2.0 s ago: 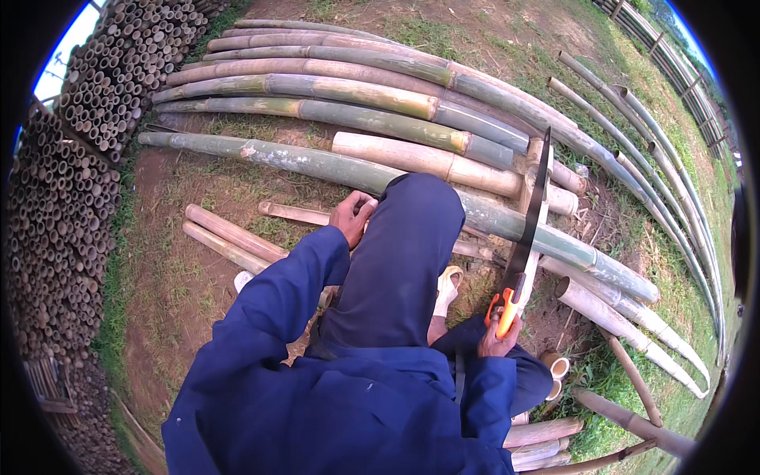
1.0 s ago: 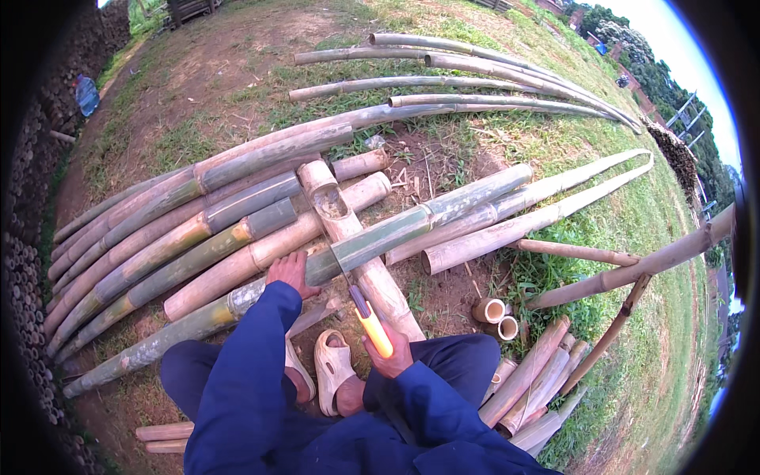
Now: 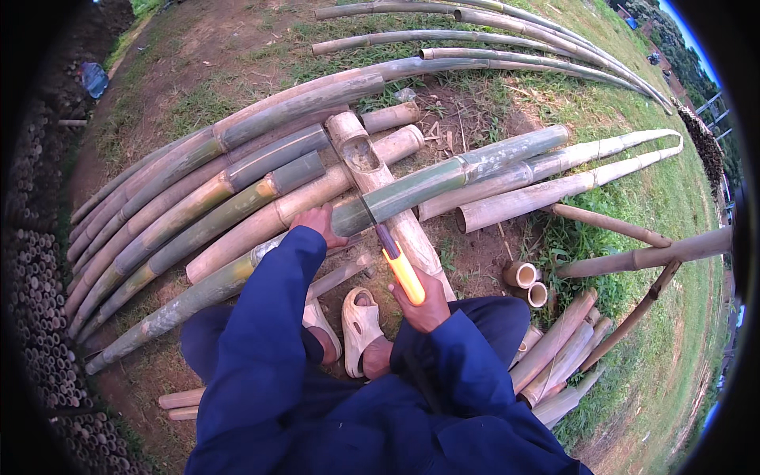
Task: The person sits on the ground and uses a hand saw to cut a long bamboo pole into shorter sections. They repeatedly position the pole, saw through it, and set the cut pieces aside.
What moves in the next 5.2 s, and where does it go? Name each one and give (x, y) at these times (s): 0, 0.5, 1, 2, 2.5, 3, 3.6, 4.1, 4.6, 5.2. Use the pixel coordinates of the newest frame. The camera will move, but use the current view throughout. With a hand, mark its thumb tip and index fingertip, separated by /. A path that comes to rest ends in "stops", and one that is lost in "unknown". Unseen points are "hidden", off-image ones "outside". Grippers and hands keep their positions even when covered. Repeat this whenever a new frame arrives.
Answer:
hand saw with orange handle: (385, 237) (389, 229) (387, 238) (430, 312) (425, 306) (431, 307) (429, 311) (430, 318) (432, 325) (396, 266)
left hand: (346, 243)/(325, 216) (351, 237)/(331, 212) (345, 236)/(327, 213) (345, 242)/(324, 215) (341, 244)/(322, 217) (340, 242)/(323, 215) (342, 243)/(325, 216) (342, 245)/(327, 213) (340, 243)/(324, 216) (333, 204)/(319, 211)
right hand: (394, 289)/(399, 280) (397, 280)/(401, 273) (397, 290)/(404, 278) (437, 361)/(440, 346) (434, 361)/(437, 341) (440, 359)/(441, 340) (440, 359)/(440, 341) (438, 365)/(439, 346) (443, 370)/(443, 350) (402, 310)/(404, 297)

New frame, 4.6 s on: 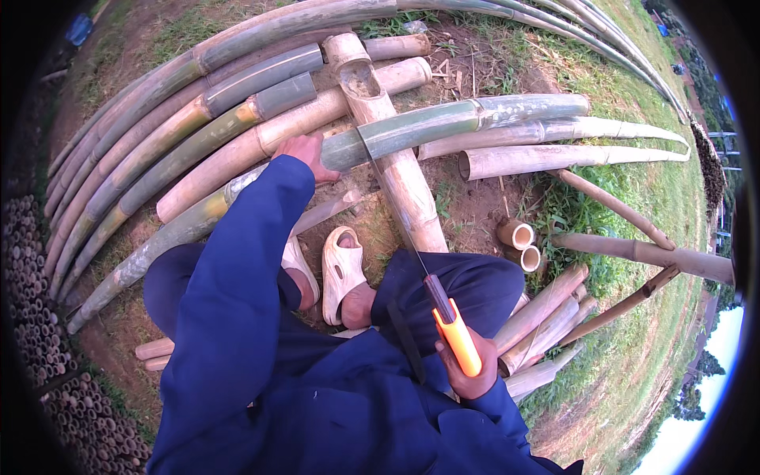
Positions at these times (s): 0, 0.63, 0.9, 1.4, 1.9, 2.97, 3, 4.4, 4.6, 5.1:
hand saw with orange handle: (431, 280) (395, 207) (424, 274) (417, 244) (414, 232) (435, 278) (434, 281) (408, 210) (405, 208) (428, 240)
left hand: (331, 174)/(315, 142) (328, 130)/(310, 137) (322, 133)/(304, 140) (322, 131)/(304, 144) (327, 129)/(309, 143) (325, 132)/(308, 147) (326, 134)/(309, 149) (330, 129)/(316, 132) (335, 135)/(319, 137) (328, 122)/(316, 132)
right hand: (438, 332)/(440, 310) (397, 257)/(401, 243) (427, 332)/(430, 316) (423, 310)/(425, 293) (421, 297)/(426, 283) (436, 324)/(436, 304) (440, 333)/(440, 310) (414, 265)/(416, 253) (412, 266)/(416, 254) (436, 301)/(437, 286)

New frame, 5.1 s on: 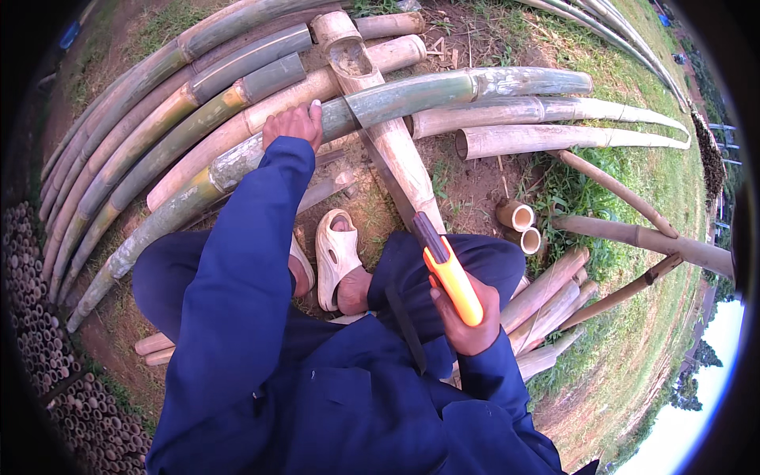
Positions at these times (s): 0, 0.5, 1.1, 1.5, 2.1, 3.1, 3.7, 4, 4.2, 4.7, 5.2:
hand saw with orange handle: (422, 222) (417, 224) (403, 193) (429, 249) (410, 205) (417, 211) (391, 181) (421, 248) (391, 183) stops
right hand: (431, 287)/(432, 271) (429, 286)/(429, 270) (415, 265)/(417, 255) (437, 313)/(437, 293) (419, 267)/(421, 251) (424, 275)/(427, 260) (398, 247)/(403, 234) (430, 305)/(429, 287) (398, 247)/(402, 236) (396, 246)/(401, 240) (402, 247)/(406, 238)

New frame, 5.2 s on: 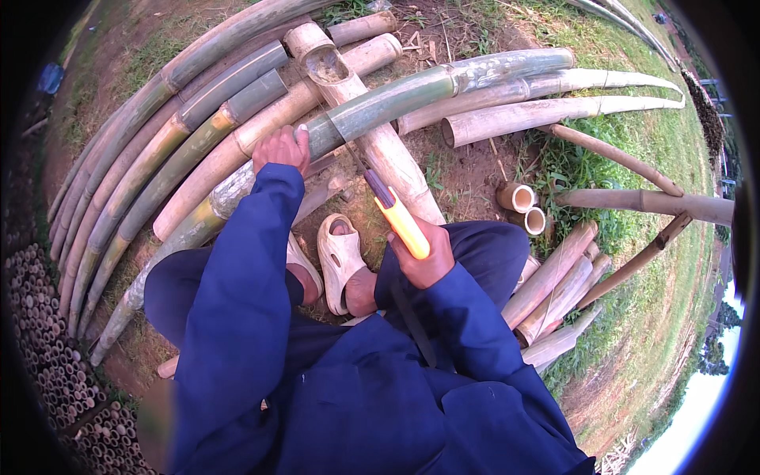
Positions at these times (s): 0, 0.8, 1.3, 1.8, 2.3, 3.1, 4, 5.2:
hand saw with orange handle: (375, 182) (415, 244) (372, 185) (424, 235) (419, 246) (422, 248) (404, 241) (407, 234)
long green bamboo pole: (319, 134) (320, 137) (312, 139) (321, 148) (318, 152) (313, 151) (316, 153) (324, 155)
left hand: (300, 129)/(288, 140) (299, 130)/(287, 142) (317, 167)/(294, 136) (322, 176)/(292, 151) (318, 179)/(291, 149) (313, 177)/(287, 147) (317, 178)/(291, 147) (319, 179)/(300, 155)
right hand: (396, 242)/(399, 233) (428, 298)/(425, 279) (385, 238)/(389, 228) (444, 299)/(445, 290) (435, 313)/(440, 304) (438, 310)/(442, 301) (415, 287)/(419, 275) (421, 290)/(423, 274)

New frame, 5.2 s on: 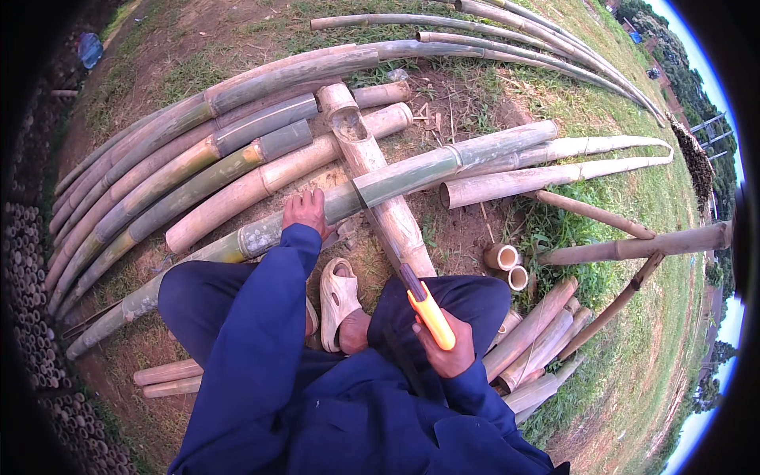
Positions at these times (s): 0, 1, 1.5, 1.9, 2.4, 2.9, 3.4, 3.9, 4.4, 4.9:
hand saw with orange handle: (406, 273) (391, 248) (402, 275) (400, 265) (401, 271) (408, 281) (410, 282) (393, 251) (380, 226) (389, 241)
right hand: (414, 322)/(417, 309) (402, 298)/(405, 289) (413, 331)/(417, 323) (413, 328)/(415, 320) (413, 323)/(415, 312) (418, 326)/(419, 314) (419, 327)/(419, 316) (402, 302)/(404, 292) (386, 272)/(390, 262) (400, 296)/(402, 288)

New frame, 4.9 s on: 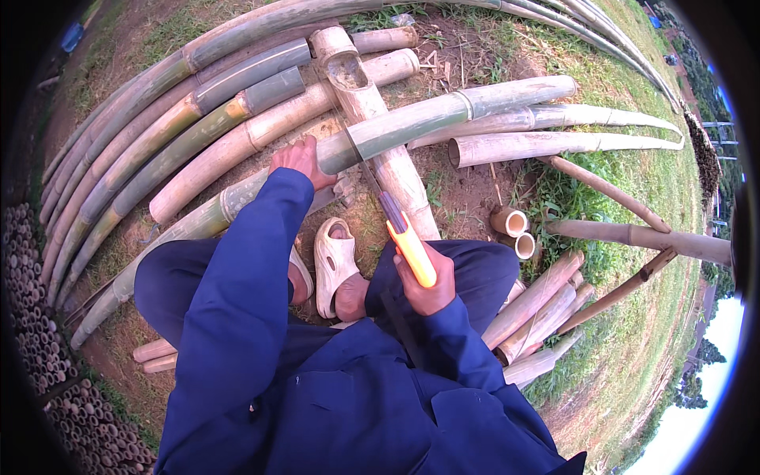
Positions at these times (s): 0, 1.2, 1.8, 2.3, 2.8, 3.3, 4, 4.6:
hand saw with orange handle: (389, 205) (396, 220) (415, 273) (423, 279) (411, 253) (393, 220) (429, 289) (439, 286)
long green bamboo pole: (334, 152) (332, 156) (328, 159) (330, 157) (336, 163) (331, 161) (330, 168) (325, 157)
left hand: (330, 178)/(307, 150) (327, 180)/(307, 152) (328, 187)/(307, 152) (330, 187)/(307, 152) (333, 191)/(311, 158) (330, 188)/(309, 157) (328, 197)/(306, 167) (324, 181)/(303, 151)
right hand: (401, 268)/(403, 259) (408, 283)/(412, 277) (420, 323)/(426, 309) (428, 335)/(434, 320) (420, 310)/(423, 298) (404, 279)/(408, 266) (437, 339)/(439, 325) (449, 337)/(449, 325)

